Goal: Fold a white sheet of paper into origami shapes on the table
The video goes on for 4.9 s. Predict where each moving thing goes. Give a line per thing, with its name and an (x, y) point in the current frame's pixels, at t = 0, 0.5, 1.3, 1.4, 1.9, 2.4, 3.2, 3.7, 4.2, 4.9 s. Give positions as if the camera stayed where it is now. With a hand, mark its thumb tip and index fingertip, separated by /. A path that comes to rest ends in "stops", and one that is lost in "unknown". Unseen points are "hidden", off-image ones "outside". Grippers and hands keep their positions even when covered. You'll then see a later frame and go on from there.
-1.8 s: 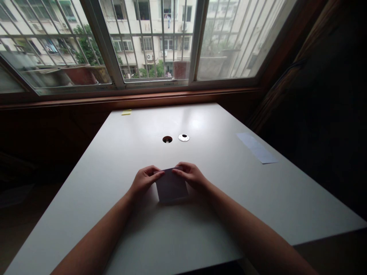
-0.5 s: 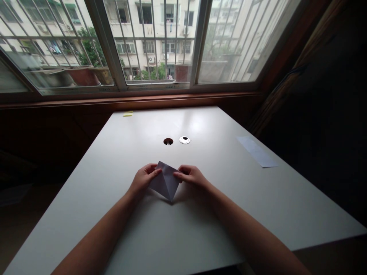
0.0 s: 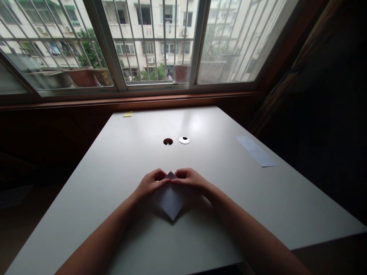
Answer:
folded white origami paper: (171, 198) (174, 180) (176, 181) (175, 180) (174, 178) (175, 171) (172, 164) (173, 167) (170, 171) (172, 175)
left hand: (169, 179)/(168, 180) (165, 173)/(165, 171) (158, 167)/(161, 170) (160, 169)/(162, 171) (163, 171)/(162, 174) (170, 178)/(168, 179) (165, 175)/(163, 166) (165, 176)/(164, 169) (164, 173)/(162, 164) (165, 173)/(163, 177)
right hand: (173, 181)/(175, 183) (178, 168)/(179, 171) (178, 170)/(177, 171) (178, 170)/(177, 170) (175, 177)/(174, 176) (178, 168)/(176, 170) (183, 162)/(183, 169) (182, 165)/(181, 160) (180, 168)/(179, 169) (180, 165)/(180, 172)

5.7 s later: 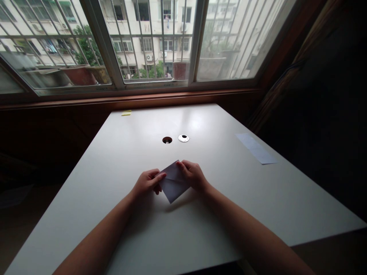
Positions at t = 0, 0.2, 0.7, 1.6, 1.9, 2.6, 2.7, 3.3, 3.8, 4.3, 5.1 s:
folded white origami paper: (174, 182) (174, 182) (174, 180) (164, 165) (168, 170) (172, 176) (172, 176) (171, 192) (169, 193) (165, 188) (165, 178)
left hand: (166, 174)/(161, 182) (167, 175)/(161, 183) (166, 175)/(160, 182) (158, 166)/(153, 158) (160, 168)/(159, 161) (160, 169)/(161, 168) (160, 169)/(162, 170) (165, 175)/(165, 178) (165, 175)/(166, 176) (162, 172)/(162, 172) (154, 165)/(154, 166)
right hand: (178, 163)/(182, 173) (177, 165)/(180, 169) (180, 161)/(180, 167) (181, 167)/(174, 158) (174, 173)/(167, 169) (175, 167)/(174, 171) (176, 165)/(176, 171) (171, 176)/(178, 182) (170, 180)/(176, 184) (169, 183)/(173, 185) (174, 174)/(178, 179)

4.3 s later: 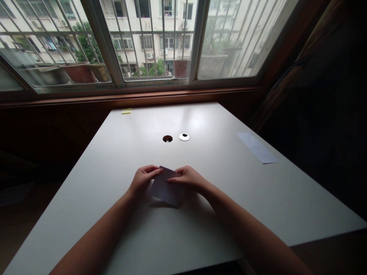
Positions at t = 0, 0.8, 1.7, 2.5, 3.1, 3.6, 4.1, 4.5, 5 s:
folded white origami paper: (165, 186) (165, 176) (165, 171) (171, 190) (170, 193) (169, 192) (166, 182) (166, 192) (166, 190)
left hand: (162, 171)/(162, 171) (154, 163)/(155, 164) (157, 164)/(160, 164) (166, 174)/(166, 179) (167, 176)/(167, 180) (166, 174)/(166, 178) (161, 169)/(161, 171) (165, 174)/(163, 179) (164, 172)/(163, 177)
right hand: (169, 181)/(173, 183) (175, 172)/(178, 177) (177, 166)/(178, 171) (174, 170)/(175, 172) (173, 171)/(172, 174) (172, 171)/(174, 175) (174, 170)/(175, 174) (172, 178)/(174, 180) (172, 175)/(174, 179)

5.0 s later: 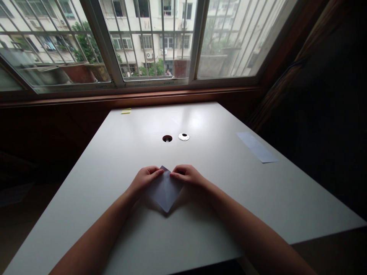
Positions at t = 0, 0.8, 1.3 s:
folded white origami paper: (166, 189) (168, 192) (171, 202)
left hand: (164, 171)/(163, 177) (164, 172)/(162, 179) (169, 178)/(166, 185)

